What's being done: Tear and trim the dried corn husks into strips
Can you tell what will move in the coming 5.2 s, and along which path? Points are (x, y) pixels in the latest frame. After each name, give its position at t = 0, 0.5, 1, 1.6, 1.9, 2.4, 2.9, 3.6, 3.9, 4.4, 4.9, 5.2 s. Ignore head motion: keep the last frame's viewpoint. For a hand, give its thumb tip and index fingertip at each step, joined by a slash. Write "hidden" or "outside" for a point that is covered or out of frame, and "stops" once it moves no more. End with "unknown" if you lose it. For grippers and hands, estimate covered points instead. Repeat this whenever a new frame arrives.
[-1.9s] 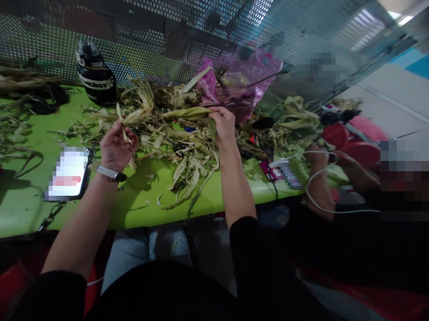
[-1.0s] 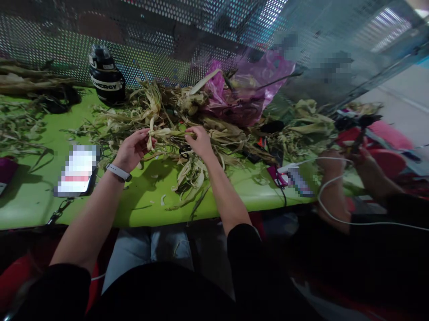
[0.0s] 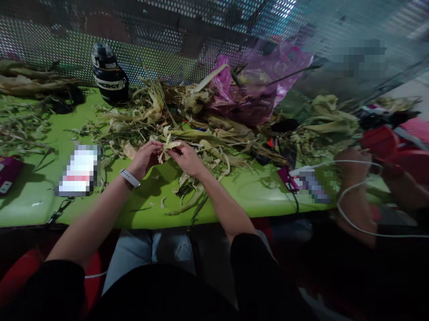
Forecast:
wide pale corn husk: hidden hidden (199, 188) (199, 188) (199, 188) (199, 188) (203, 184) (175, 127) (181, 128) (183, 150) (165, 119) (161, 116)
long yellow-green corn husk: (174, 144) (171, 148) (184, 133) (196, 135) stops
narrow curled husk strip: (164, 150) (156, 145) (159, 168) (168, 157) (172, 156) (172, 158) (172, 157) hidden hidden hidden hidden hidden
left hand: (161, 149)/(161, 147) (152, 142)/(154, 141) (159, 162)/(158, 165) (161, 154)/(164, 152) (161, 155)/(166, 155) (164, 156)/(168, 156) (163, 155)/(168, 155) (171, 153)/(170, 152) (175, 157)/(171, 160) (179, 170)/(174, 172) (162, 145)/(158, 147) (161, 144)/(157, 146)
right hand: (165, 151)/(165, 151) (170, 155)/(169, 151) (188, 141)/(186, 141) (199, 157)/(199, 158) (205, 158)/(208, 159) (203, 160)/(200, 158) (204, 179)/(204, 182) (172, 143)/(175, 145) (174, 145)/(178, 146) (196, 129)/(200, 138) (198, 132)/(196, 136) (191, 156)/(192, 149)

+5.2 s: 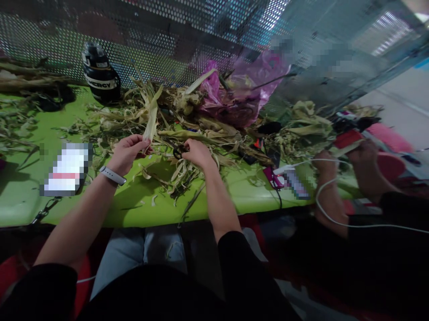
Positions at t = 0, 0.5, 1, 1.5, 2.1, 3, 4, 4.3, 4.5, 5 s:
wide pale corn husk: (152, 116) (145, 104) (127, 124) (130, 140) (116, 140) (119, 145) (158, 146) (160, 148) (148, 142) (147, 150)
black-handled scissors: (179, 151) (179, 154) (187, 146) (179, 141) (159, 159) (156, 155) (186, 133) (194, 131) (203, 129) (154, 170)
left hand: (152, 142)/(149, 145) (149, 140)/(146, 140) (147, 142)/(137, 133) (145, 136)/(141, 137) (130, 127)/(124, 135) (137, 132)/(132, 139) (154, 157)/(159, 153) (149, 155)/(155, 144) (152, 149)/(143, 128) (159, 147)/(157, 155)
right hand: (183, 155)/(183, 149) (178, 157)/(183, 158) (190, 152)/(192, 150) (178, 147)/(179, 144) (151, 168)/(160, 164) (150, 161)/(161, 161) (180, 139)/(175, 141) (186, 134)/(183, 139) (190, 134)/(187, 135) (158, 182)/(156, 163)

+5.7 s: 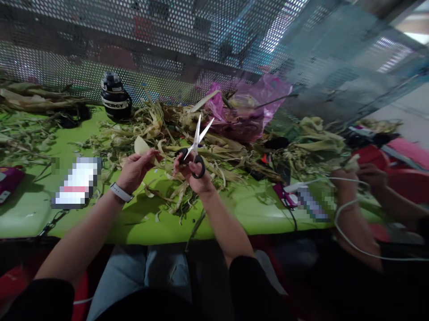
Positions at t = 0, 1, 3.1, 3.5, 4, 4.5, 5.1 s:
wide pale corn husk: (142, 147) (131, 143) (133, 145) (143, 150) (158, 159) (160, 166) (161, 149)
black-handled scissors: (194, 150) (190, 155) (178, 166) (181, 167) hidden hidden hidden
left hand: (154, 151)/(156, 153) (141, 155)/(143, 154) (139, 154)/(144, 157) (141, 155)/(140, 162) (154, 163)/(154, 170) (165, 165)/(166, 163) (167, 167)/(163, 166)
right hand: (187, 165)/(179, 159) (179, 161)/(185, 156) (173, 167)/(181, 169) (179, 167)/(185, 170) (161, 184)/(155, 180) (167, 180)/(160, 180) (167, 179)/(161, 180)

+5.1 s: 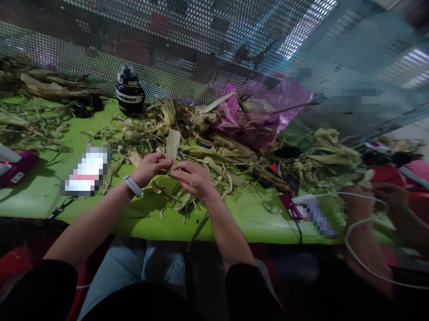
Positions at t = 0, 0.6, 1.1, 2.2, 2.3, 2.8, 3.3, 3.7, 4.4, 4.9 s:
wide pale corn husk: (173, 145) (173, 145) (184, 144) (176, 148) (175, 148) (175, 144) (177, 147) (172, 144) (171, 143) (175, 145)
left hand: (178, 163)/(173, 162) (180, 161)/(174, 167) (180, 169)/(179, 163) (177, 169)/(172, 167) (176, 167)/(171, 165) (177, 168)/(171, 167) (177, 171)/(175, 168) (176, 170)/(173, 168) (181, 173)/(176, 167) (180, 171)/(177, 170)
right hand: (176, 175)/(169, 176) (176, 166)/(176, 167) (179, 161)/(184, 153) (182, 162)/(185, 156) (183, 163)/(184, 157) (175, 171)/(174, 169) (180, 168)/(179, 167) (180, 166)/(181, 167) (178, 164)/(185, 158) (177, 165)/(184, 156)

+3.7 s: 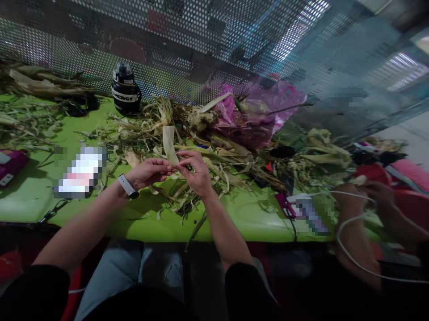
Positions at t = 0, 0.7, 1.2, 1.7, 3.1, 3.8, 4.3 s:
wide pale corn husk: (169, 144) (169, 143) (172, 145) (174, 143) (171, 146) (174, 142) (178, 145)
right hand: (177, 166)/(178, 168) (175, 164)/(183, 159) (174, 166)/(181, 157) (179, 161)/(183, 155) (180, 164)/(179, 156) (183, 167)/(182, 163) (180, 169)/(177, 166)

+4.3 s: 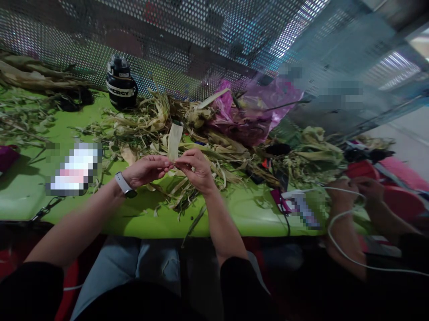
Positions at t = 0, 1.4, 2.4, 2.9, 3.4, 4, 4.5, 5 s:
wide pale corn husk: (174, 142) (173, 139) (174, 151) (174, 140) (173, 138) (178, 138) (173, 144) (176, 150)
right hand: (177, 165)/(174, 163) (177, 160)/(181, 150) (181, 157)/(187, 143) (175, 163)/(172, 160) (175, 162)/(174, 161) (178, 157)/(178, 160) (178, 156)/(180, 156) (178, 156)/(182, 158)

